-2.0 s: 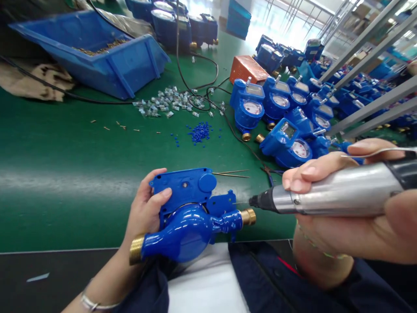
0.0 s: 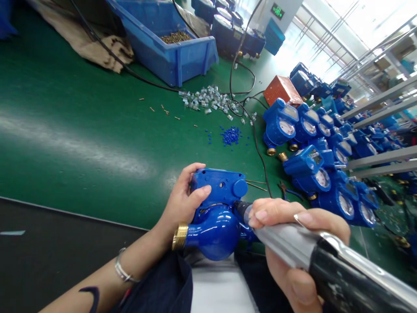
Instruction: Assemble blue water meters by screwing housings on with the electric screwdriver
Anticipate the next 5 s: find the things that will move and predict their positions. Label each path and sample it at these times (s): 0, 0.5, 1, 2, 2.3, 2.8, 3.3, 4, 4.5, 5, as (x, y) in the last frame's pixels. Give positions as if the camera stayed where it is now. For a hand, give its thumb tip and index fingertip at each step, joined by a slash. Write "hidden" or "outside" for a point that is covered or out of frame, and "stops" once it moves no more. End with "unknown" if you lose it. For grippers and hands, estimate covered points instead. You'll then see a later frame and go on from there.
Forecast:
silver and black electric screwdriver: (313, 256) (307, 248) (306, 250) (310, 253) (311, 258) (334, 269) (361, 200) (260, 169) (267, 171) (267, 171)
blue water meter body with brass ends: (217, 232) (216, 232) (217, 233) (217, 233) (217, 233) (216, 232) (209, 229) (215, 230) (222, 229) (213, 197)
blue plastic meter housing: (220, 186) (220, 186) (220, 185) (220, 185) (220, 185) (219, 184) (211, 181) (215, 183) (228, 184) (216, 209)
left hand: (211, 187)/(204, 168) (210, 187)/(202, 168) (212, 186)/(203, 168) (211, 187)/(204, 167) (212, 186)/(204, 167) (210, 184)/(202, 167) (208, 181)/(197, 163) (209, 183)/(200, 165) (210, 207)/(214, 179) (178, 230)/(206, 245)
right hand: (299, 274)/(316, 228) (294, 271)/(308, 225) (327, 271)/(319, 229) (307, 270)/(313, 235) (315, 261)/(321, 247) (263, 269)/(276, 213) (366, 189)/(355, 178) (252, 174)/(264, 161) (244, 240)/(243, 200) (245, 221)/(243, 216)

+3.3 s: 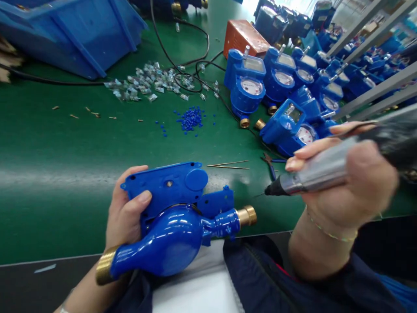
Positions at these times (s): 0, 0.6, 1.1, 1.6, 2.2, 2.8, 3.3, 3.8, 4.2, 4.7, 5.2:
silver and black electric screwdriver: (339, 163) (234, 150) (241, 151) stops
blue water meter body with brass ends: (173, 241) (176, 244) (168, 249) (146, 214) (169, 216) (164, 226) (152, 240) (165, 227) (157, 235) (149, 226) (125, 217)
blue plastic meter housing: (166, 186) (167, 188) (152, 195) (155, 227) (180, 233) (182, 255) (163, 270) (172, 251) (167, 258) (161, 249) (151, 230)
left hand: (156, 190)/(144, 170) (152, 193)/(142, 173) (139, 231)/(96, 206) (108, 269)/(109, 302) (134, 296)/(158, 305) outside/(154, 242) (193, 311)/(153, 241) (204, 293)/(141, 228) (203, 281)/(141, 229) (193, 287)/(143, 215) (174, 273)/(144, 200)
right hand: (339, 149)/(326, 134) (223, 159)/(236, 141) (212, 244)/(211, 195) (208, 224)/(204, 219) (235, 271)/(236, 214) (200, 310)/(157, 248) (180, 296)/(137, 287) (172, 310)/(148, 243) (170, 301)/(128, 268) (171, 279)/(132, 249) (145, 257)/(141, 197)

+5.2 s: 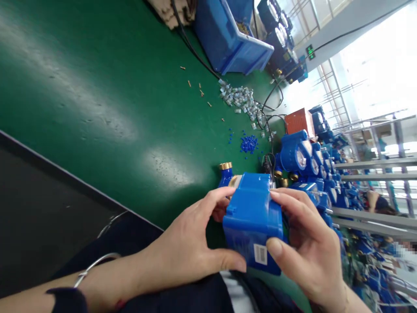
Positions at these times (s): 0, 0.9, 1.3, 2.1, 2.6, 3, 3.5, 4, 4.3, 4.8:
blue water meter body with brass ends: (226, 196) (245, 172) (244, 168) (242, 200) hidden hidden hidden (248, 183) (244, 193) (248, 204)
blue plastic meter housing: (254, 222) (272, 207) (271, 206) (276, 192) (268, 198) (269, 198) (269, 199) (270, 201) (278, 211) (281, 230)
left hand: (248, 267)/(237, 191) (263, 236)/(275, 184) (260, 232)/(281, 178) (259, 240)/(292, 165) (250, 221)/(285, 178) (251, 220)/(286, 181) (252, 218)/(286, 182) (253, 226)/(288, 182) (247, 246)/(254, 163) (263, 228)/(242, 175)
right hand: (265, 243)/(271, 197) (289, 291)/(307, 177) (276, 249)/(294, 186) (278, 241)/(289, 176) (272, 238)/(285, 177) (274, 237)/(287, 187) (277, 236)/(288, 186) (273, 242)/(289, 190) (269, 253)/(311, 209) (267, 269)/(319, 231)

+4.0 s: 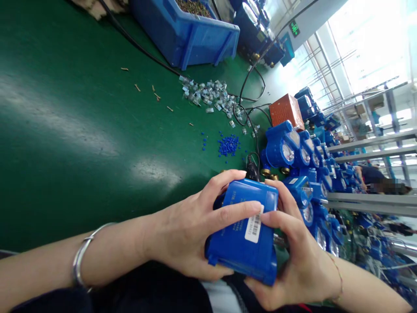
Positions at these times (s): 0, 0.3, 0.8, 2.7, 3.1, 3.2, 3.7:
blue water meter body with brass ends: (218, 209) (216, 218) (223, 221) hidden (205, 238) (218, 231) (218, 227)
blue plastic meter housing: (244, 230) (258, 235) (269, 245) hidden (263, 237) (275, 231) (260, 240)
left hand: (229, 261)/(260, 209) (228, 281)/(225, 182) (244, 256)/(220, 189) unknown
right hand: (255, 275)/(263, 219) (255, 283)/(291, 241) (259, 291)/(310, 243) unknown

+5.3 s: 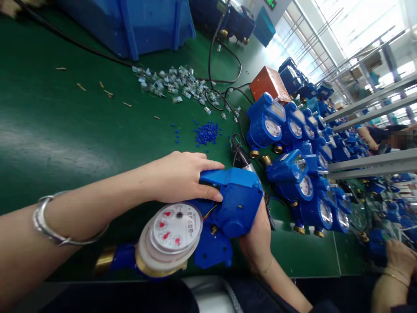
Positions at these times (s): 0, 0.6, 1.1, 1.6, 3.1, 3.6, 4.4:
blue plastic meter housing: (231, 198) (234, 205) (228, 204) (223, 197) (217, 197) (205, 206) (208, 196)
left hand: (223, 196)/(223, 169) (221, 200)/(220, 179) (213, 202)/(211, 179) (205, 192)/(215, 167) (206, 195)/(217, 169) (186, 229)/(218, 172) (194, 217)/(216, 174)

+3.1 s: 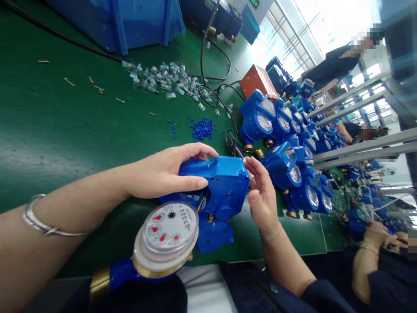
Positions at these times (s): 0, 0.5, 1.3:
silver and black electric screwdriver: (236, 150) (236, 150) (242, 164)
blue plastic meter housing: (218, 185) (209, 193) (210, 185)
left hand: (209, 183)/(216, 161) (192, 216)/(217, 163) (198, 205)/(216, 165)
right hand: (250, 190)/(251, 162) (215, 230)/(250, 169) (242, 180)/(246, 166)

